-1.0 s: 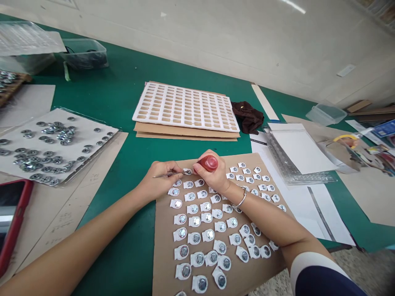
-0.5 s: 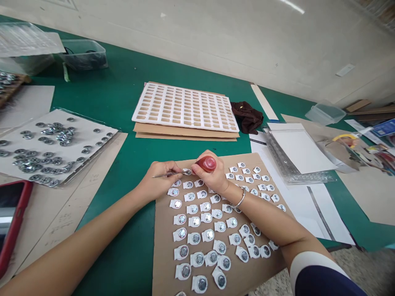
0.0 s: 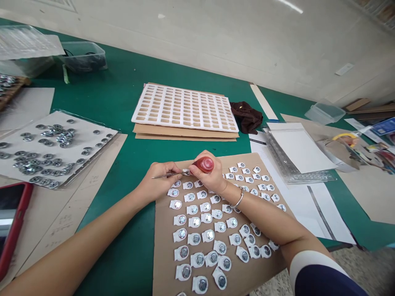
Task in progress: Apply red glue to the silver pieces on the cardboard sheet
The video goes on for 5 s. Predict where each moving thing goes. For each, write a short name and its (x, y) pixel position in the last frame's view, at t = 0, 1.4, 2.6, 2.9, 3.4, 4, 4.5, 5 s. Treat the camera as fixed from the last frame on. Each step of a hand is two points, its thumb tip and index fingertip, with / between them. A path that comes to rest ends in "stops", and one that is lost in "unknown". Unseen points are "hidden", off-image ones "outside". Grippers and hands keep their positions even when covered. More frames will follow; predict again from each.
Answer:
red glue bottle: (204, 164) (220, 147) (202, 163) (198, 170) stops
thin metal tweezers: (172, 174) (168, 171) (183, 217) stops
left hand: (171, 177)/(170, 178) (172, 173)/(168, 174) (171, 211)/(176, 207) stops
right hand: (178, 170)/(183, 167) (206, 137)/(204, 146) (178, 169)/(184, 164) (170, 181)/(181, 176) (168, 183)/(177, 177) (170, 181)/(179, 177) stops

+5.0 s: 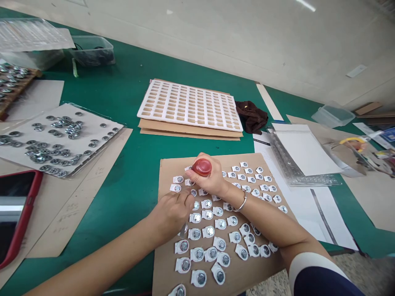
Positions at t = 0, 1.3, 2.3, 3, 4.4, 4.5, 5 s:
red glue bottle: (201, 168) (203, 166) (206, 159) (225, 174) (216, 183) stops
thin metal tweezers: (186, 214) (185, 214) (180, 205) (173, 197) stops
glue bottle nozzle cap: hidden hidden hidden (208, 181) (199, 181) stops
left hand: (173, 205)/(179, 205) (171, 205)/(178, 204) (176, 199)/(178, 198) (174, 194)/(175, 195) stops
right hand: (174, 175)/(183, 172) (176, 174)/(186, 170) (178, 166)/(188, 162) (199, 178)/(203, 172) (191, 189)/(195, 179) stops

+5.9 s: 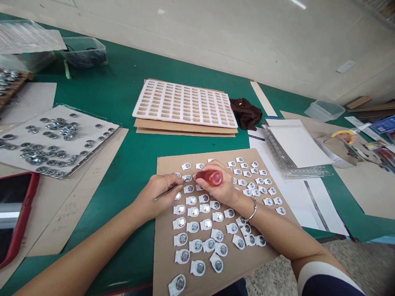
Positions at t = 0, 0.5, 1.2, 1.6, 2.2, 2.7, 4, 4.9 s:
red glue bottle: (210, 177) (210, 177) (210, 177) (210, 177) (211, 176) (211, 177) (211, 175) (217, 168)
right hand: (185, 184)/(190, 175) (186, 185)/(190, 175) (186, 183)/(190, 175) (186, 183)/(190, 175) (186, 183)/(190, 176) (186, 183)/(190, 176) (187, 183)/(190, 176) (196, 171)/(198, 166)

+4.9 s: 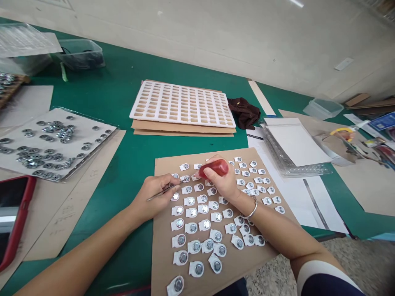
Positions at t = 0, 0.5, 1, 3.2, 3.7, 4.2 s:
red glue bottle: (214, 169) (229, 149) (259, 149) (341, 159) (339, 162) (361, 167)
thin metal tweezers: (164, 192) (144, 170) (139, 165) hidden hidden hidden
glue bottle nozzle cap: (197, 175) (213, 152) (248, 144) (341, 145) (352, 143) (372, 158)
left hand: (168, 188)/(169, 188) (150, 167)/(147, 165) (142, 164)/(144, 163) unknown
right hand: (193, 171)/(196, 167) (220, 138)/(210, 146) (254, 137)/(239, 142) (324, 155)/(326, 150) (337, 150)/(320, 147) (365, 157)/(345, 148)

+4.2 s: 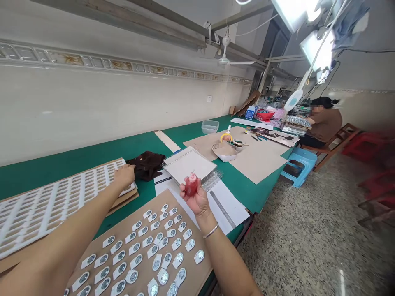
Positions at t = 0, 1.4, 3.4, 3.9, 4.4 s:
red glue bottle: (191, 186) (149, 177) hidden (176, 220) hidden
glue bottle nozzle cap: (193, 177) (138, 180) hidden hidden hidden
right hand: (186, 180)/(179, 178) (142, 174)/(143, 181) unknown

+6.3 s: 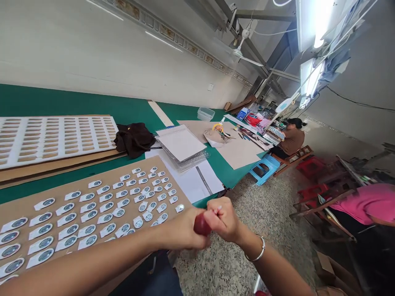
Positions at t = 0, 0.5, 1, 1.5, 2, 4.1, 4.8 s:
red glue bottle: (202, 224) (205, 245) (215, 201) (211, 195) (206, 186) (190, 182) (190, 182)
glue bottle nozzle cap: hidden (224, 240) (230, 196) (221, 186) (215, 178) (195, 175) (195, 175)
left hand: (195, 249)/(193, 243) (189, 281)/(191, 262) (205, 218)/(204, 209) (202, 209)/(200, 202) (200, 195)/(196, 192) unknown
right hand: (191, 215)/(205, 223) (205, 242)/(222, 234) (210, 199)/(218, 213) (205, 190)/(214, 204) (200, 180)/(202, 182) (200, 215)/(200, 214) unknown

